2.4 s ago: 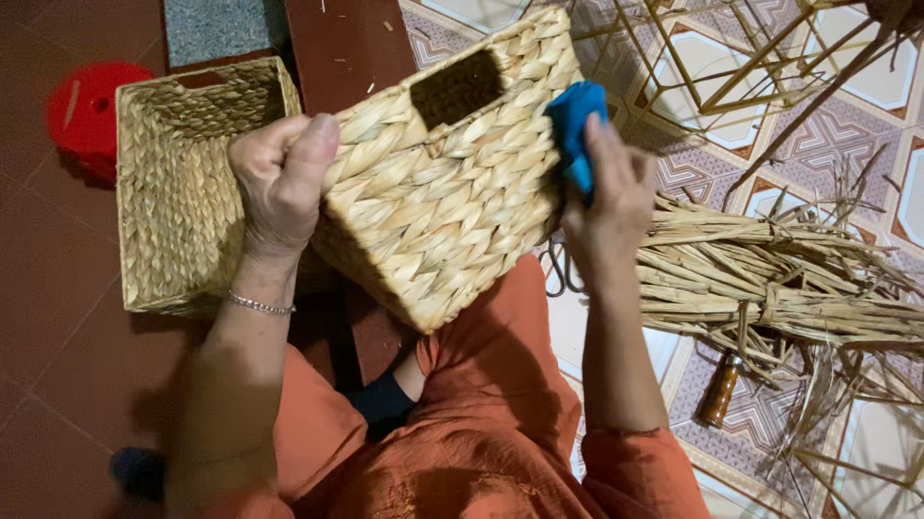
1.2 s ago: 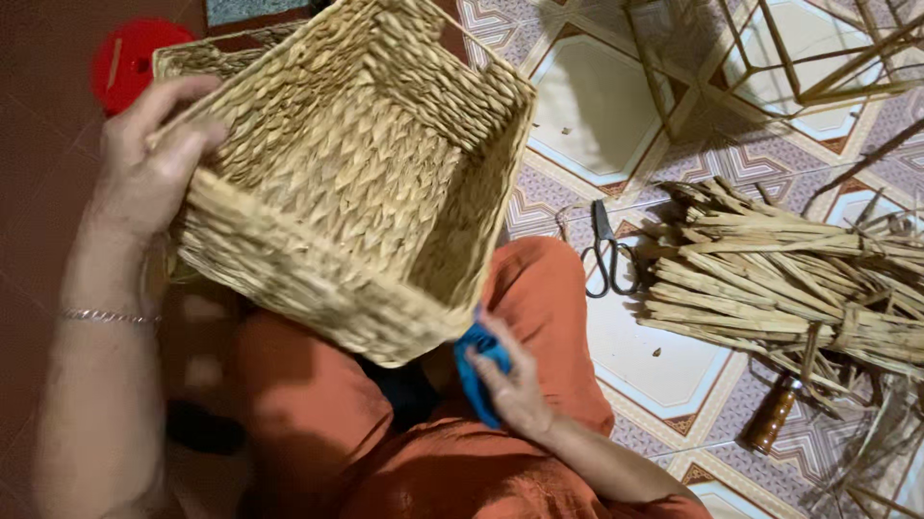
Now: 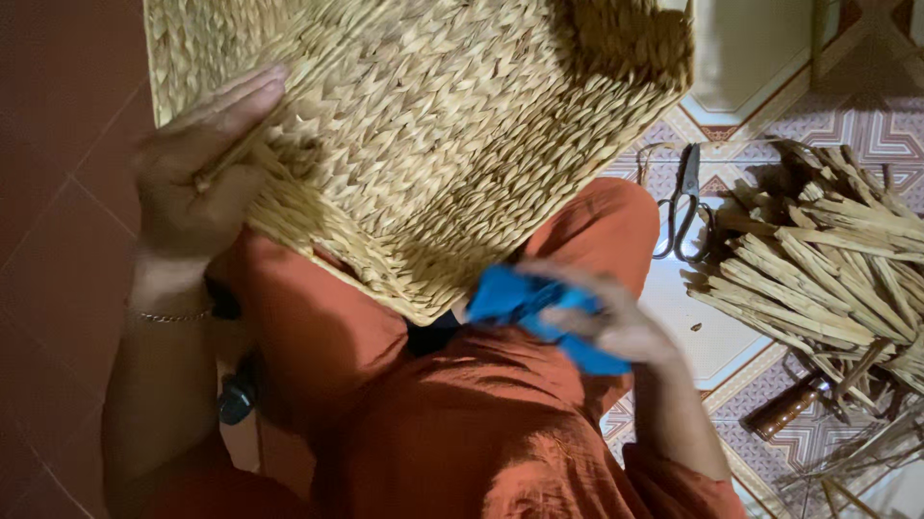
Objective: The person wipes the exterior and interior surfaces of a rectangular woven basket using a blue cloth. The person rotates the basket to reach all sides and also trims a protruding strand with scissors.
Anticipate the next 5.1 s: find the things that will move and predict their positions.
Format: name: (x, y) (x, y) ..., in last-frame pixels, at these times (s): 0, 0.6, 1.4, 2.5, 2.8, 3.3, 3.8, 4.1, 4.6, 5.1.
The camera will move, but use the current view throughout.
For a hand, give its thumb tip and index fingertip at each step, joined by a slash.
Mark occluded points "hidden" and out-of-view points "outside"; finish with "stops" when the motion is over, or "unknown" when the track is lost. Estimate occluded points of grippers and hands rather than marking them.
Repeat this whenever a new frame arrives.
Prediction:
rectangular woven basket: (440, 130) (453, 145) (455, 143) (468, 147) (466, 148) (461, 149) (467, 150) (464, 146) (466, 155) (473, 152)
blue cloth: (541, 314) (580, 117) (589, 106) (587, 121) (450, 252) (619, 96) (454, 250) (549, 139) (500, 192) (409, 248)
left hand: (241, 145)/(270, 94) (282, 204)/(300, 140) (291, 203)/(309, 133) (312, 209)/(330, 138) (321, 215)/(332, 146) (310, 216)/(329, 145) (298, 202)/(321, 142) (286, 197)/(238, 130) (264, 270)/(264, 155) (273, 253)/(287, 162)
right hand: (542, 319)/(525, 268) (547, 164)/(549, 116) (605, 123)/(590, 103) (591, 147)/(591, 124) (445, 272)/(444, 259) (618, 101)/(623, 88) (447, 277)/(448, 260) (558, 159)/(569, 143) (488, 224)/(488, 197) (405, 252)/(406, 226)

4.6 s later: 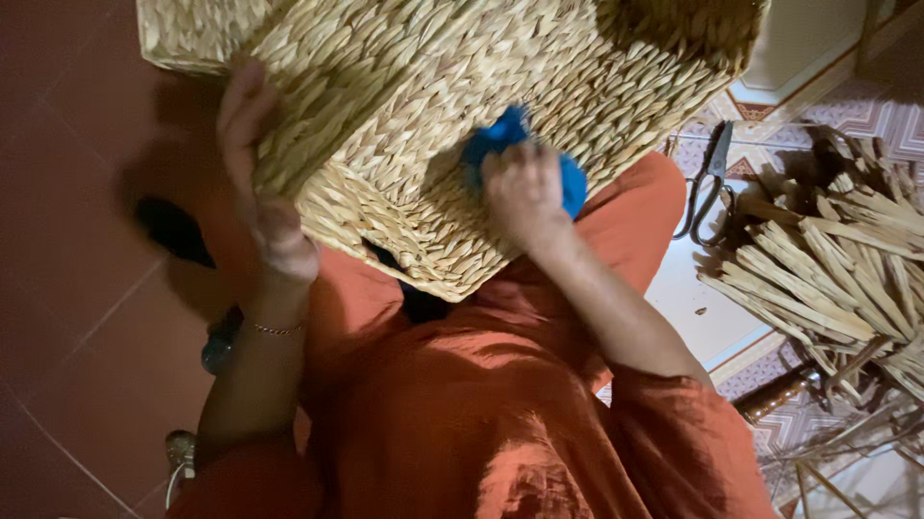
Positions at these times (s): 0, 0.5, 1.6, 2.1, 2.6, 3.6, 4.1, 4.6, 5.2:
rectangular woven basket: (491, 115) (501, 113) (507, 111) (522, 102) (524, 107) (480, 2) (400, 10) (389, 35) (397, 34)
blue cloth: (517, 159) (420, 217) (464, 187) (398, 199) (458, 241) (702, 97) (493, 206) (532, 37) (426, 142)
left hand: (270, 231)/(270, 98) (281, 213)/(295, 108) (296, 184)/(310, 97) (308, 211)/(307, 105) (331, 201)/(292, 100) (329, 118)/outside outside outside outside
right hand: (501, 192)/(502, 162) (416, 218)/(416, 188) (445, 178)/(444, 158) (361, 191)/(351, 150) (443, 248)/(421, 213) (657, 132)/(682, 78) (477, 225)/(474, 179) (511, 103)/(528, 23) (429, 197)/(414, 164)

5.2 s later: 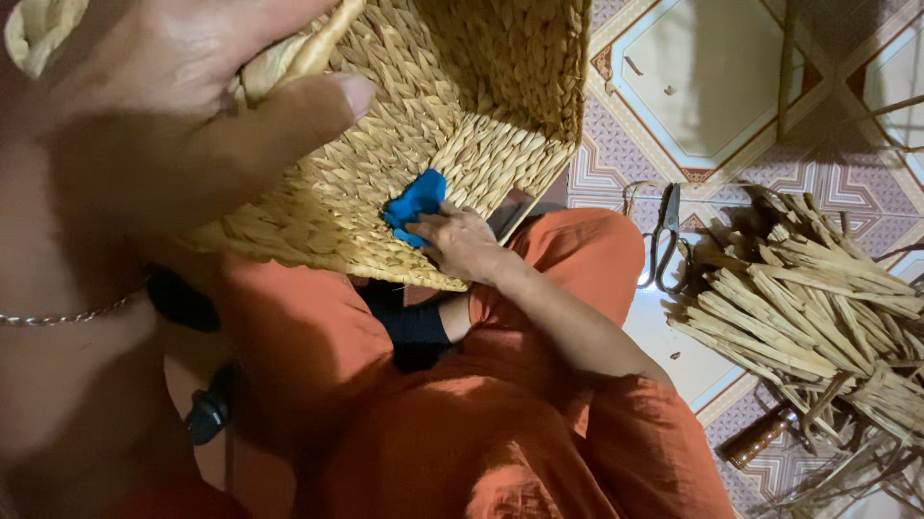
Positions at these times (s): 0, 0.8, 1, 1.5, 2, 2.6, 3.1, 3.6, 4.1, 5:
rectangular woven basket: (390, 123) (370, 82) (368, 79) (363, 68) (363, 86) (376, 79) (373, 83) (373, 91) (379, 78) (345, 92)
blue cloth: (416, 206) (441, 222) stops
black scissors: (666, 239) (666, 239) (666, 239) (666, 239) (666, 239) (665, 226) (662, 234) (689, 204) (487, 193) (478, 175)
left hand: (326, 88)/(340, 0) (370, 123)/outside (370, 139)/outside (386, 140)/(389, 35) (378, 127)/(369, 6) (359, 108)/outside (381, 114)/outside (257, 11)/outside (319, 43)/outside (431, 60)/(435, 50)
right hand: (420, 254)/(406, 225) (468, 114)/(469, 106) (469, 113)/(466, 108) (467, 118)/(467, 117) (600, 158)/(596, 151) (653, 227)/(674, 220) (649, 243)/(689, 230) (682, 219)/(685, 198) (495, 181)/(471, 184) (488, 165)/(457, 170)

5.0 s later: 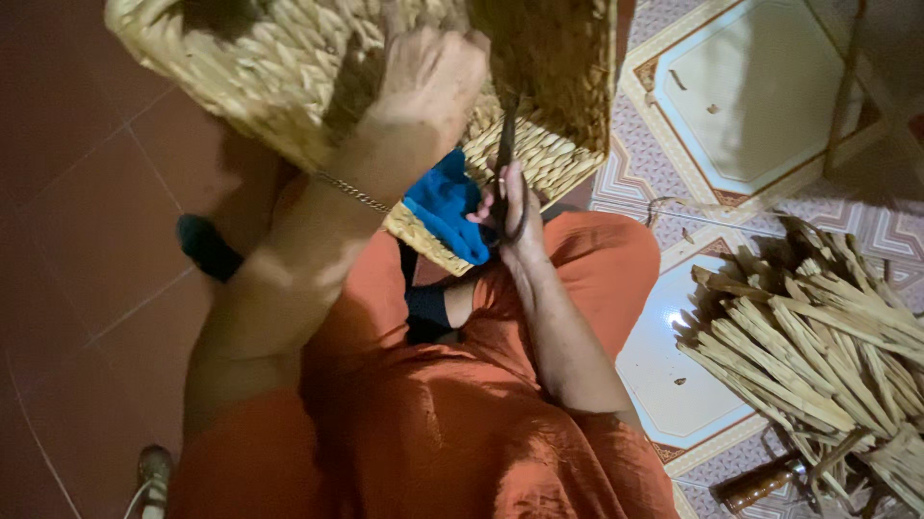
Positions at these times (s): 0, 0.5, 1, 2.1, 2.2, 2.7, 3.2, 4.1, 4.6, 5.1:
rectangular woven basket: (383, 79) (358, 68) (342, 70) (341, 75) (350, 82) (400, 47) (413, 49) (414, 43) (420, 54) (429, 74)
black scissors: (505, 173) (543, 168) (558, 150) (531, 140) (524, 144) (457, 155) (374, 168) (328, 162) (370, 172) (748, 203)
left hand: (468, 53)/(473, 44) (493, 93)/(498, 81) (485, 103)/(489, 101) (487, 104)/(485, 106) (486, 107)/(486, 105) (576, 100)/(569, 90) outside (185, 38)/outside (208, 39)/outside outside
right hand: (516, 164)/(486, 167) (521, 167)/(487, 170) (541, 158)/(499, 160) (522, 125)/(480, 145) (523, 124)/(483, 144) (482, 140)/(471, 156) (388, 207)/(374, 159) (344, 199)/(338, 144) (388, 212)/(375, 157) (716, 213)/(748, 180)

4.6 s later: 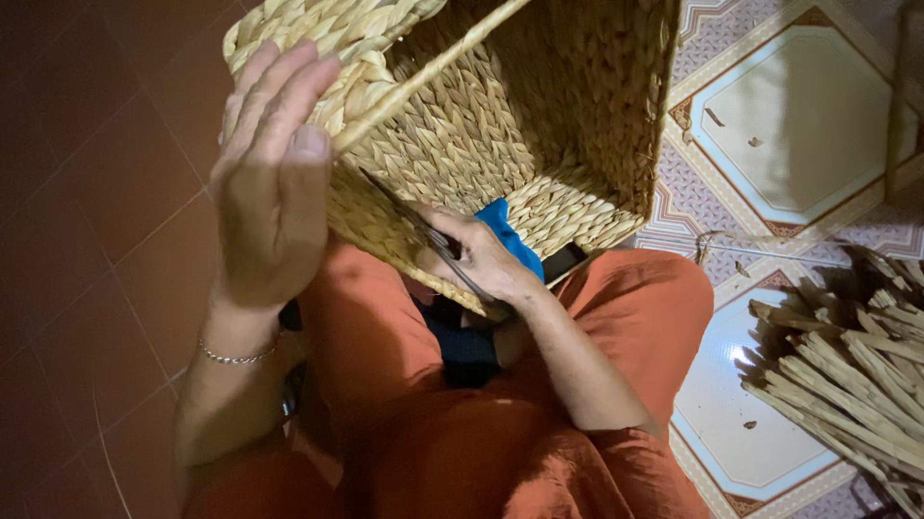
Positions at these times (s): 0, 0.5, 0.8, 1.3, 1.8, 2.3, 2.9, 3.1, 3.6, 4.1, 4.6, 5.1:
rectangular woven basket: (462, 123) (471, 139) (469, 140) (471, 140) (479, 136) (498, 137) (492, 140) (495, 143) (502, 132) (481, 113) (468, 102) (466, 122)
blue cloth: (507, 238) (507, 238) (507, 238) (507, 238) (494, 229) (559, 168) (574, 172) (498, 219) (576, 171) (510, 228) (726, 111) (664, 219)
black scissors: (426, 235) (782, 251) (751, 279) (784, 302) stops
left hand: (302, 136)/(327, 80) (297, 91)/(332, 47) (300, 93)/(328, 59) (305, 105)/(324, 87) (344, 114)/(349, 112) (384, 123)/(383, 104) (385, 128)/(381, 127) (394, 126)/(378, 98) (387, 125)/(386, 90) (340, 77)/(348, 11) (345, 125)/(289, 50) (339, 130)/(264, 54)
right hand: (429, 260)/(417, 210) (748, 256)/(779, 224) (740, 286)/(773, 269) (670, 250)/(683, 214) (511, 256)/(507, 228) (554, 208)/(553, 183) (571, 206)/(574, 181) (505, 266)/(495, 234) (588, 198)/(582, 182) (525, 265)/(513, 241) (702, 176)/(711, 149) (652, 253)/(657, 225)

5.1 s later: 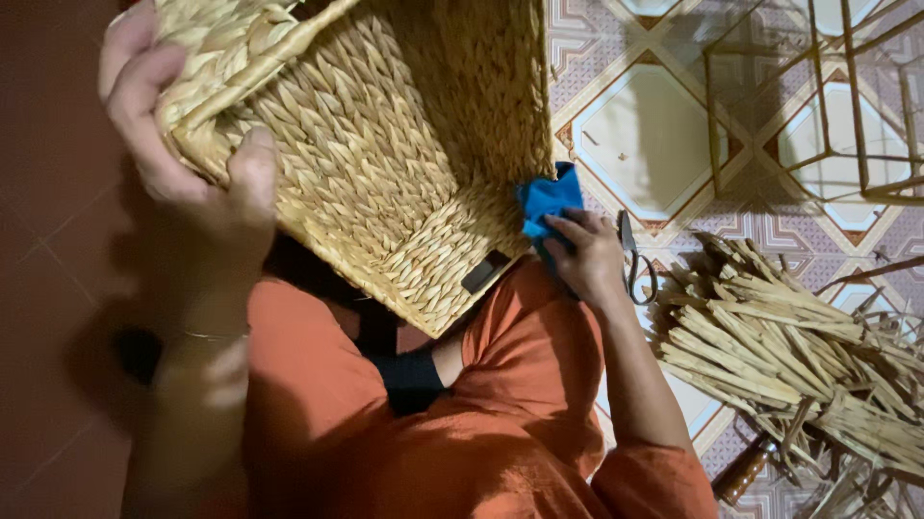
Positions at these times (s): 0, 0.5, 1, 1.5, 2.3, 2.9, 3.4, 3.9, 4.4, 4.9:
rectangular woven basket: (375, 137) (365, 129) (390, 106) (435, 123) (488, 164) (491, 162) (496, 158) (497, 159) (488, 167) (483, 177)
blue cloth: (552, 206) (557, 129) (575, 151) (542, 207) (572, 171) (441, 222) (590, 165) (448, 231) (518, 179) (503, 200)
left hand: (259, 136)/(181, 63) (289, 179)/(140, 103) (397, 251)/(322, 212) (391, 127)/outside (531, 179)/(563, 101) (333, 156)/(347, 124) (344, 164)/(357, 130) (351, 160)/(342, 111) (329, 133)/(329, 110) (328, 138)/(328, 116)
right hand: (550, 242)/(549, 218) (534, 145)/(564, 97) (562, 155)/(581, 125) (537, 200)/(537, 189) (560, 200)/(573, 162) (428, 279)/(427, 240) (581, 189)/(590, 175) (455, 264)/(465, 235) (504, 224)/(510, 178) (530, 229)/(527, 203)

